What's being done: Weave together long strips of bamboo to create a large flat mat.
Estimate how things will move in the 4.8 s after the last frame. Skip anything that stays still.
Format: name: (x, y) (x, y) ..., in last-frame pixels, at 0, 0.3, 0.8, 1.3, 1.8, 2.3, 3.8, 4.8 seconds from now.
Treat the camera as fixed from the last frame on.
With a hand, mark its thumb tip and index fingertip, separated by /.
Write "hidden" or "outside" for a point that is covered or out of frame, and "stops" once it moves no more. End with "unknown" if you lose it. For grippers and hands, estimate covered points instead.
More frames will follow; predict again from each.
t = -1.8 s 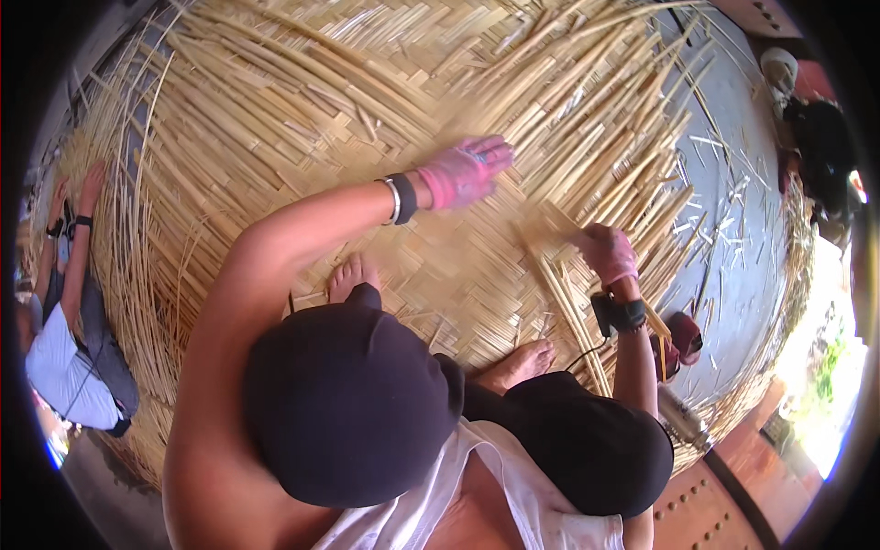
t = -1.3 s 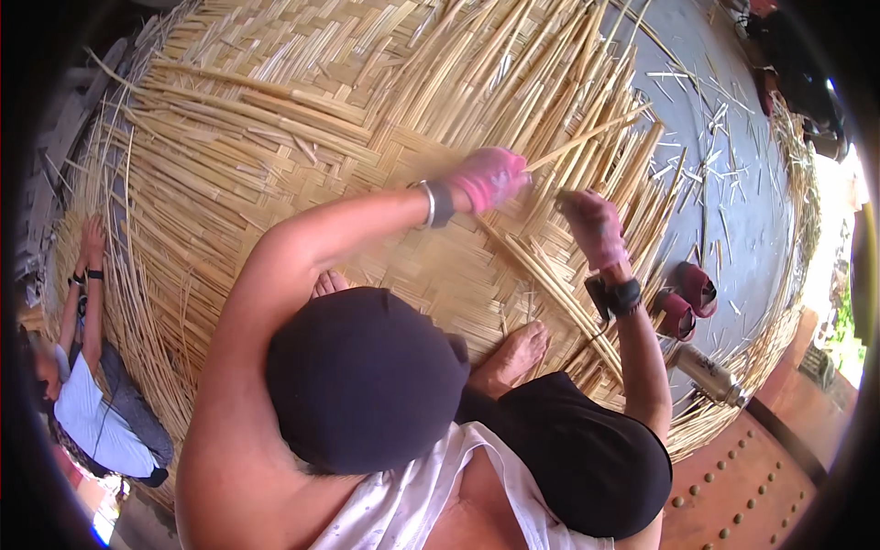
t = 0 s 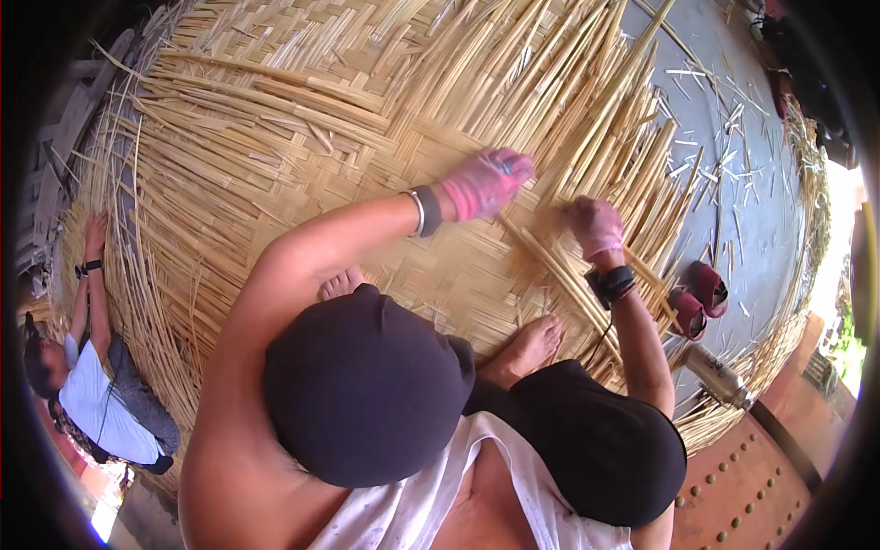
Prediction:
cloth-wrapped weaving knife: hidden hidden hidden (637, 214) (622, 181) (634, 211) (659, 249) (667, 268)
left hand: (517, 186)/(535, 166) (513, 202)/(528, 170) (510, 197)/(528, 178) (583, 214)/(565, 210) (578, 219)/(569, 211) (581, 209)/(573, 202) (604, 260)/(626, 238) (621, 243)/(613, 238)
right hand: (571, 209)/(576, 211) (574, 200)/(577, 202) (578, 220)/(591, 225) (624, 217)/(629, 214) (607, 186)/(609, 181) (639, 206)/(636, 200) (651, 241)/(658, 244) (664, 259)/(657, 241)

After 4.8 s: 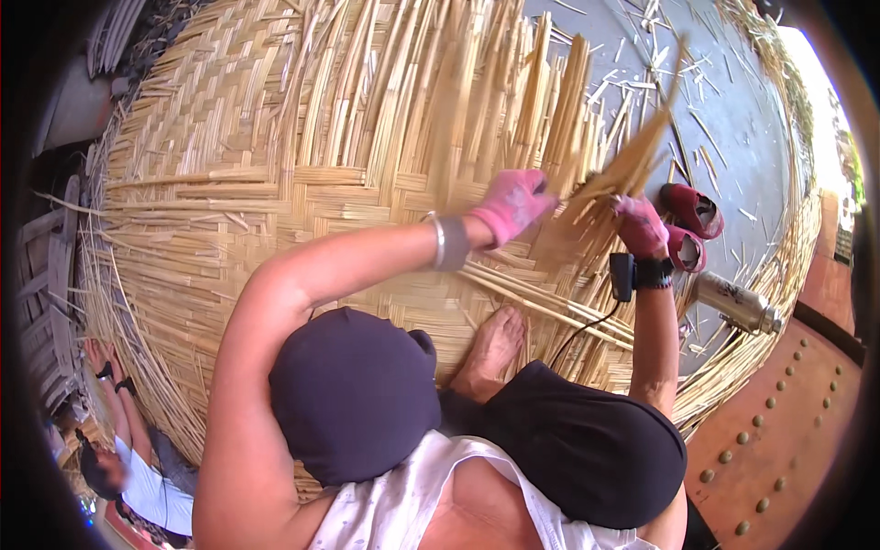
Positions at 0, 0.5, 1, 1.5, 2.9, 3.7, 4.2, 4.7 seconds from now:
cloth-wrapped weaving knife: (622, 209) (637, 183) (524, 185) (346, 80) (182, 405) (197, 351) (189, 391) hidden
bundle of long bamboo strips: hidden hidden hidden (324, 514) (324, 514) (399, 510) (454, 486) (492, 494)
left hand: (551, 203)/(541, 200) (353, 203)/(354, 181) (335, 318)/(325, 309) (343, 303)/(326, 295) (338, 393)/(318, 388) (345, 425)/(325, 421) (335, 415)/(315, 419) (403, 536)/(392, 530)
right hand: (611, 201)/(601, 183) (612, 190)/(632, 168) (523, 202)/(513, 179) (359, 97)/(343, 76) (179, 414)/(187, 398) (188, 356)/(197, 352) (190, 400)/(192, 387) (220, 512)/(223, 493)

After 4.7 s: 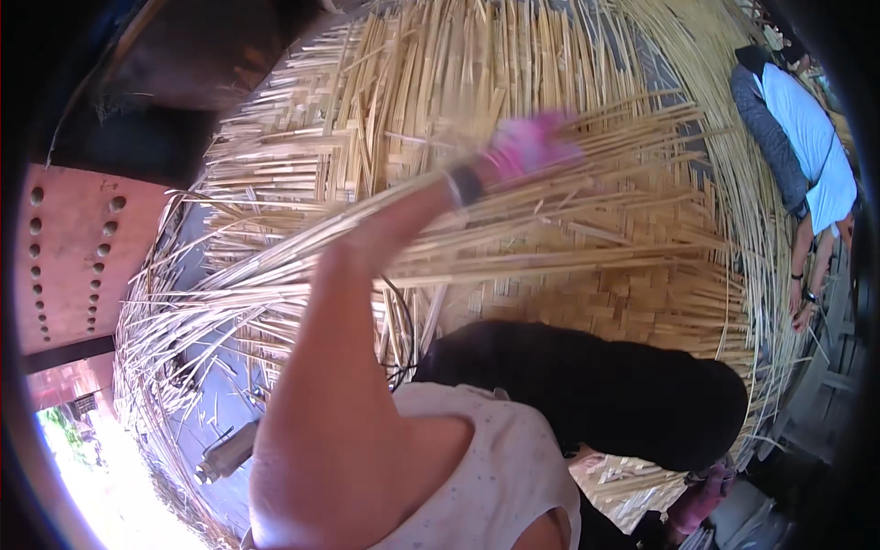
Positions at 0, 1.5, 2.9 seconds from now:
bundle of long bamboo strips: (426, 227) (502, 247) (547, 188)
left hand: (581, 157)/(587, 139) (476, 240)/(481, 194) (695, 208)/(704, 192)
right hand: (720, 472)/(718, 450) (696, 499)/(699, 487) (705, 495)/(709, 475)

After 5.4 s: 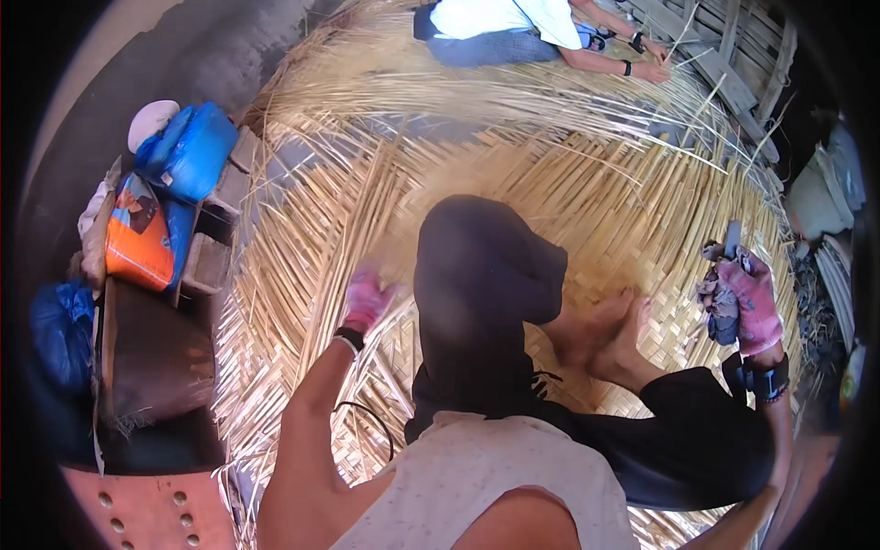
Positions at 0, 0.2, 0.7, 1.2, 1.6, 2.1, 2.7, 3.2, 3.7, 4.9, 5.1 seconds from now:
cloth-wrapped weaving knife: (723, 291) (724, 299) (797, 279) (778, 256) (770, 246) (762, 238) (736, 323) (718, 401) (654, 352) (636, 374) (633, 381)
left hand: (396, 286)/(376, 265) (433, 288)/(430, 279) (376, 269)/(367, 249) (355, 274)/(360, 262) (419, 182)/(413, 179) (509, 145)/(505, 146) (524, 107)/(516, 107) (511, 123)/(514, 121) (514, 165)/(517, 151) (492, 193)/(495, 168) (571, 230)/(579, 222)
right hand: (656, 319)/(646, 311) (634, 332)/(626, 325) (590, 334)/(585, 327) (567, 346)/(561, 339) (597, 356)/(590, 350) (759, 258)/(758, 254) (736, 323)/(732, 316) (718, 402)/(715, 395) (666, 361)/(653, 339) (640, 372)/(637, 361) (639, 387)/(632, 377)

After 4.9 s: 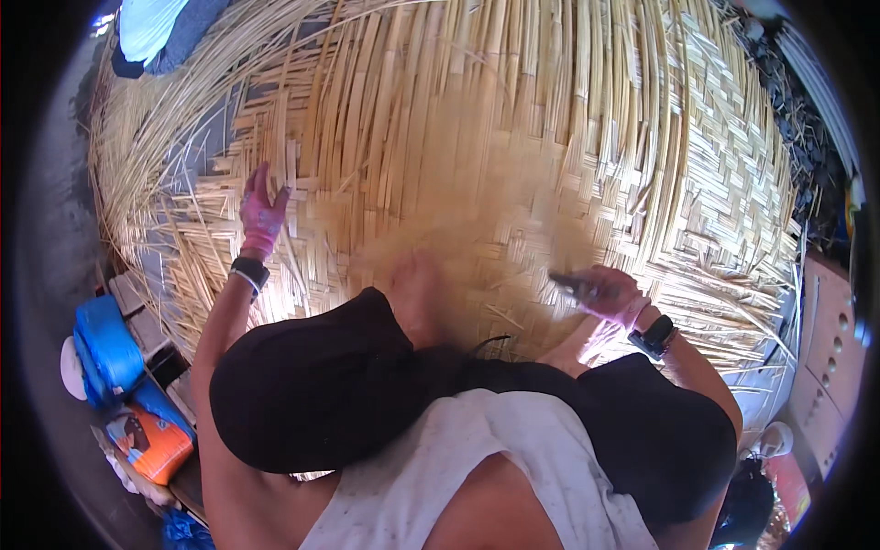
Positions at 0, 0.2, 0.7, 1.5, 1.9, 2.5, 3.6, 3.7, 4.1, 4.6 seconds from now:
cloth-wrapped weaving knife: (575, 285) (575, 293) (587, 307) stops
long bamboo strip: hidden hidden hidden (595, 70) (644, 88) (639, 97) (574, 112) (571, 107) (585, 103) (595, 121)
long bamboo strip: hidden hidden hidden hidden hidden hidden hidden hidden (597, 140) (588, 162)
left hand: (287, 186)/(267, 159) (386, 182)/(394, 157) (596, 96)/(587, 104) (617, 106)/(606, 108) (635, 132)/(635, 129) (643, 125)/(646, 128) (595, 120)/(589, 130) (585, 120)/(579, 129) (611, 110)/(603, 115) (625, 138)/(614, 150)
right hand: (579, 285)/(570, 270) (583, 304)/(572, 290) (616, 139)/(608, 126) (606, 143)/(600, 140) (606, 147)/(599, 148) (602, 146)/(595, 140) (610, 160)/(598, 150) (605, 157)/(593, 145) (622, 144)/(610, 131) (589, 177)/(584, 172)

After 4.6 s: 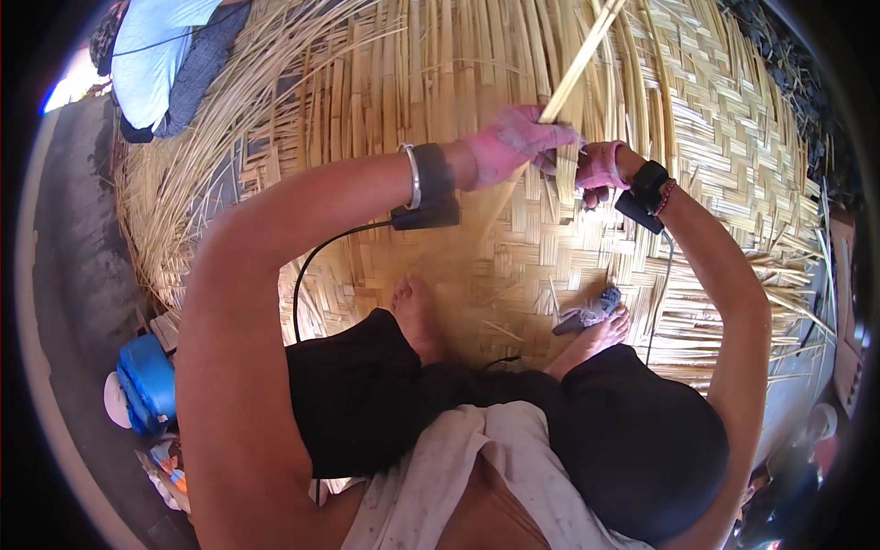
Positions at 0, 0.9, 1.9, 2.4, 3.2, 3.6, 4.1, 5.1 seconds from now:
long bamboo strip: (546, 121) (516, 78) (557, 117) (564, 117) (333, 189) (370, 256) (387, 270) (414, 292)
long bamboo strip: (567, 162) (764, 110) (574, 125) (580, 123) (346, 171) (377, 240) (396, 254) (428, 278)
left hand: (578, 131)/(576, 145) (552, 75)/(554, 81) (590, 113)/(592, 124) (597, 134)/(603, 145) (330, 161)/(348, 134) (347, 234)/(362, 209) (396, 244)/(416, 231) (403, 303)/(407, 292)
right hand: (569, 177)/(565, 173) (789, 78)/(776, 65) (580, 194)/(580, 191) (585, 206)/(572, 195) (637, 214)/(628, 214) (644, 242)/(626, 219) (364, 233)/(316, 227) (530, 288)/(536, 277)

